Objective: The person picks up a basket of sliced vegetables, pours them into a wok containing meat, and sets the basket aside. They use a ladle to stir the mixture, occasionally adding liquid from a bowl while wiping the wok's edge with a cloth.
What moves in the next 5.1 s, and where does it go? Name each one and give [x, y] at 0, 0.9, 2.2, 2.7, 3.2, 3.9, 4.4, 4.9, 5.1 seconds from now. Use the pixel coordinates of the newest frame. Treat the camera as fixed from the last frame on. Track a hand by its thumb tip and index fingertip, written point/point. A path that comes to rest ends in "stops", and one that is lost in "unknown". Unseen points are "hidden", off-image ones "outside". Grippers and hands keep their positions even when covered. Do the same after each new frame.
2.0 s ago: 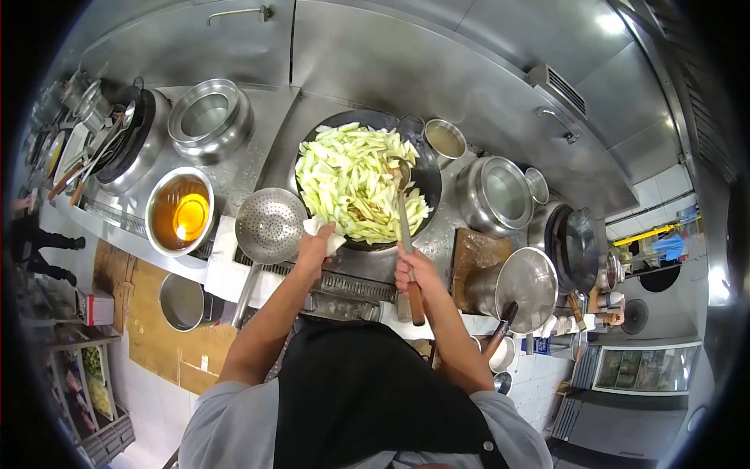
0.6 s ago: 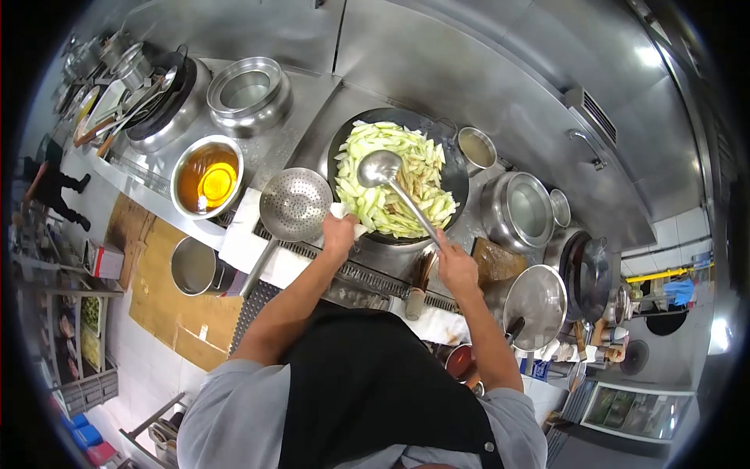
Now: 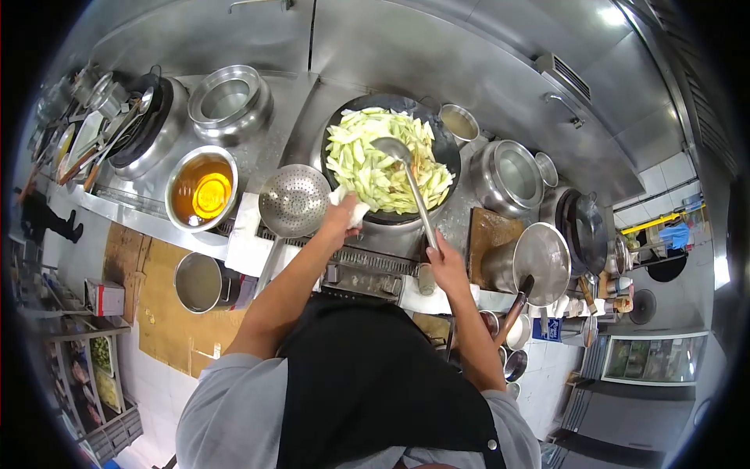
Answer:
long steel spatula with dark handle: hidden hidden [102, 150] [102, 150] [65, 150] [48, 279] [196, 296] [446, 362] [443, 350]
crumpled white cloth: [349, 206] [271, 296] [131, 384] hidden hidden [150, 411] [153, 348] [391, 286] [420, 245]
left hand: [354, 194]/[357, 204] [283, 302]/[277, 282] [136, 386]/[135, 379] [122, 378]/[122, 380] [116, 372]/[117, 374] [154, 407]/[154, 407] [153, 340]/[164, 341] [399, 271]/[403, 266] [431, 233]/[430, 231]
right hand: [432, 249]/[438, 228] [421, 239]/[428, 220] [91, 277]/[94, 275] [84, 157]/[86, 163] [60, 142]/[57, 147] [57, 299]/[57, 301] [208, 372]/[215, 360] [408, 407]/[407, 411] [419, 390]/[418, 391]

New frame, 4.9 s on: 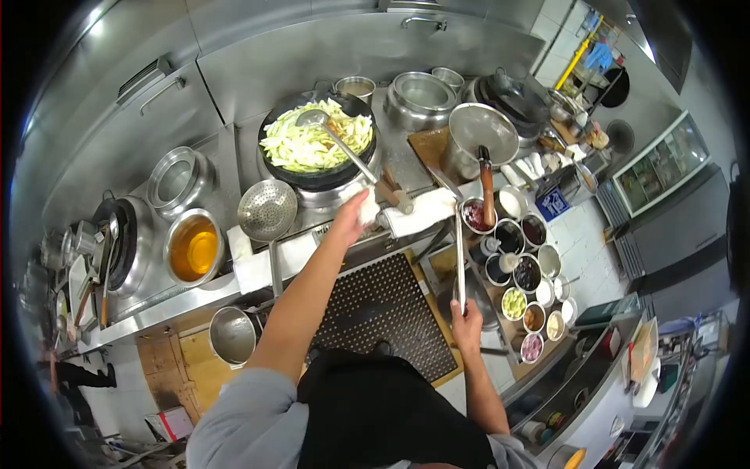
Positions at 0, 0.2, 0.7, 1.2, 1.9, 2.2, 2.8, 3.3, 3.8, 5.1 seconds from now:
steel ladle with wooden handle: [349, 154] [344, 145] [289, 125] [260, 130] [275, 147] [280, 151] [273, 136] [276, 128] [249, 146] [274, 130]
long steel spatula with dark handle: [459, 246] [450, 239] [418, 167] [402, 141] [370, 145] [363, 132] [359, 106] [374, 114] [413, 136] [387, 136]
crumpled white cloth: [367, 208] [370, 170] [263, 139] [239, 145] [275, 160] [284, 167] [268, 155] [265, 155] [244, 167] [273, 154]
left hand: [363, 190]/[367, 189] [370, 154]/[372, 158] [275, 131]/[283, 132] [243, 137]/[251, 139] [282, 163]/[278, 164] [290, 170]/[286, 169] [272, 165]/[264, 151] [265, 167]/[255, 143] [249, 174]/[236, 155] [277, 163]/[261, 146]
right hand: [454, 300]/[457, 306] [451, 278]/[453, 282] [449, 185]/[448, 172] [434, 139]/[430, 132] [392, 144]/[389, 139] [384, 128]/[382, 126] [388, 98]/[382, 95] [402, 109]/[398, 101] [452, 128]/[446, 121] [423, 140]/[423, 131]

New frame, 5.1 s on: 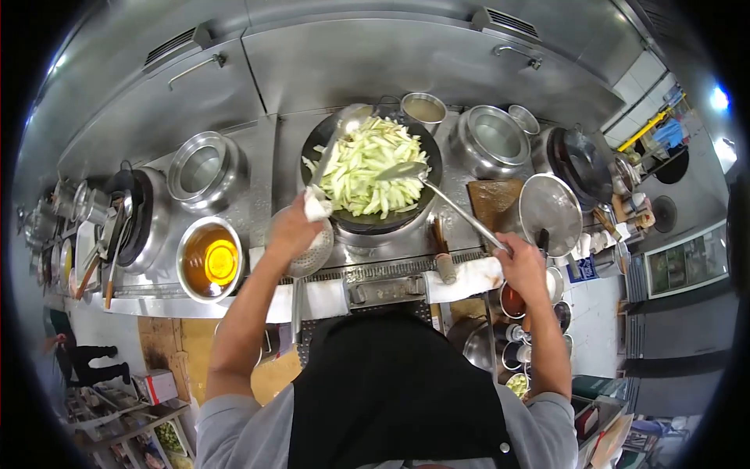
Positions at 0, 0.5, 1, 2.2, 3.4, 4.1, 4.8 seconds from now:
steel ladle with wooden handle: [322, 164] [334, 158] [332, 167] [304, 185] [328, 185] [344, 222] [351, 190]
long steel spatula with dark handle: [456, 210] [454, 183] [437, 168] [459, 213] [450, 170] [420, 220] [437, 198]
crumpled white cloth: [316, 205] [325, 185] [319, 200] [300, 217] [330, 215] [353, 256] [350, 233]
pile of sliced green vegetables with meat: [371, 168] [377, 158] [378, 157] [362, 171] [391, 176] [389, 165] [393, 169]
left hand: [321, 221]/[303, 188] [328, 198]/[323, 178] [328, 206]/[327, 202] [300, 227]/[292, 199] [341, 235]/[318, 209] [365, 256]/[361, 253] [365, 241]/[348, 224]
right hand: [499, 248]/[501, 234] [490, 200]/[486, 192] [465, 184]/[462, 175] [500, 229]/[496, 221] [493, 179]/[489, 169] [452, 238]/[449, 230] [473, 230]/[472, 222]

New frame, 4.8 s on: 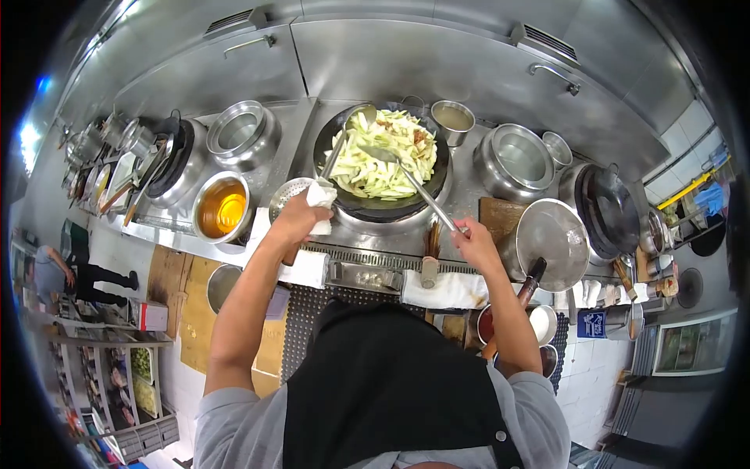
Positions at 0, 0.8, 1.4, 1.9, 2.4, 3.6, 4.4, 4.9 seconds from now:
steel ladle with wooden handle: [330, 162] [297, 177] [301, 151] [303, 135] [325, 155] [311, 132] [341, 143] [312, 137]
long steel spatula with dark handle: [422, 192] [389, 195] [398, 178] [423, 204] [417, 187] [437, 175] [434, 172] [426, 141]
crumpled white cloth: [321, 199] [290, 204] [291, 184] [290, 168] [310, 179] [297, 162] [318, 165] [288, 167]
pile of sliced green vegetables with meat: [382, 155] [359, 149] [354, 153] [355, 144] [375, 147] [350, 147] [378, 149] [354, 145]
left hand: [329, 208]/[324, 192] [299, 207]/[302, 210] [289, 197]/[294, 174] [291, 180]/[292, 157] [311, 188]/[315, 175] [292, 176]/[293, 145] [321, 172]/[323, 168] [288, 178]/[298, 158]
right hand: [452, 232]/[455, 225] [409, 216]/[412, 208] [423, 223]/[429, 215] [453, 245]/[456, 232] [443, 210]/[442, 202] [479, 197]/[478, 189] [458, 189]/[459, 183] [463, 161]/[463, 151]

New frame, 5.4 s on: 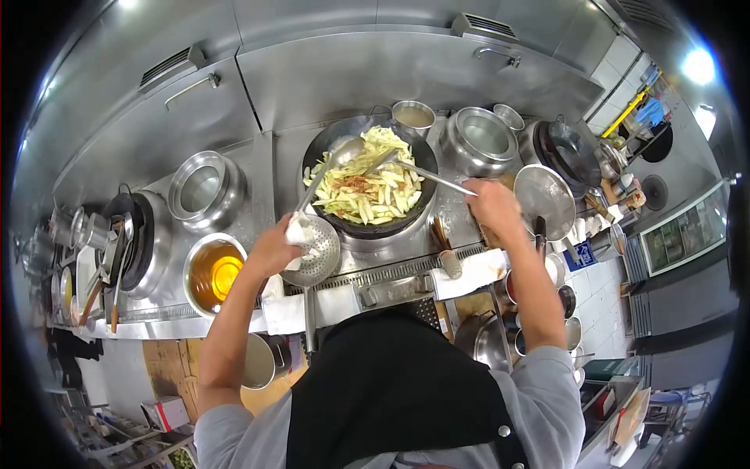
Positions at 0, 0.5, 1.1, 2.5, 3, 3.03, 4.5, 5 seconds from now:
steel ladle with wooden handle: [313, 188] [317, 183] [323, 179] [304, 192] [318, 217] [320, 217] [339, 166] [324, 174]
long steel spatula with dark handle: [430, 176] [447, 201] [423, 151] [403, 208] [402, 228] [398, 224] [429, 170] [434, 147]
crumpled white cloth: [299, 233] [308, 211] [316, 216] [295, 237] [325, 257] [329, 259] [329, 193] [313, 211]
left hand: [300, 249]/[289, 209] [307, 221]/[302, 198] [320, 226]/[309, 194] [300, 247]/[284, 216] [336, 263]/[322, 248] [341, 262]/[330, 250] [338, 203]/[331, 191] [317, 225]/[309, 197]
right hand: [473, 196]/[469, 185] [484, 212]/[479, 205] [453, 152]/[450, 145] [442, 233]/[445, 227] [438, 253]/[441, 246] [432, 249]/[435, 242] [454, 178]/[452, 173] [473, 159]/[468, 149]

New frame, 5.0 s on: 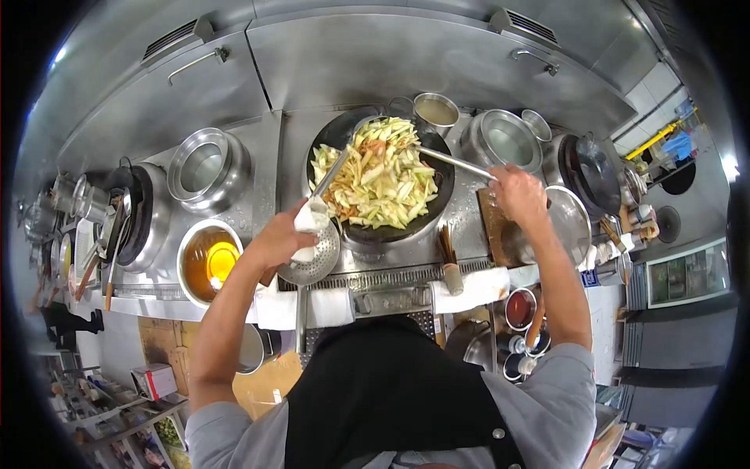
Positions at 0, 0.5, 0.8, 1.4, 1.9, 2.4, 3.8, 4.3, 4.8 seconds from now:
steel ladle with wooden handle: [327, 179] [301, 168] [319, 198] [348, 200] [346, 205] [344, 237] [317, 151] [340, 184] [325, 181]
long steel spatula with dark handle: [455, 162] [487, 212] [447, 223] [456, 158] [486, 190] [452, 238] [502, 215] [445, 188] [448, 171]
crumpled white cloth: [311, 220] [289, 209] [313, 235] [346, 242] [346, 250] [351, 277] [308, 183] [327, 211] [305, 219]
pile of sliced green vegetables with meat: [376, 172] [368, 189] [376, 182] [395, 179] [403, 185] [398, 178] [382, 171] [388, 166] [378, 178]
left hand: [314, 239]/[308, 203] [288, 230]/[277, 188] [313, 249]/[301, 214] [358, 259]/[331, 219] [359, 263]/[325, 227] [364, 283]/[348, 265] [311, 202]/[295, 169] [335, 220]/[333, 211] [313, 238]/[313, 220]
right hand: [496, 182]/[493, 170] [532, 237]/[531, 224] [487, 243]/[485, 234] [498, 162]/[492, 159] [529, 202]/[528, 193] [492, 257]/[492, 250] [540, 249]/[540, 236] [469, 202]/[467, 194] [492, 196]/[490, 185]

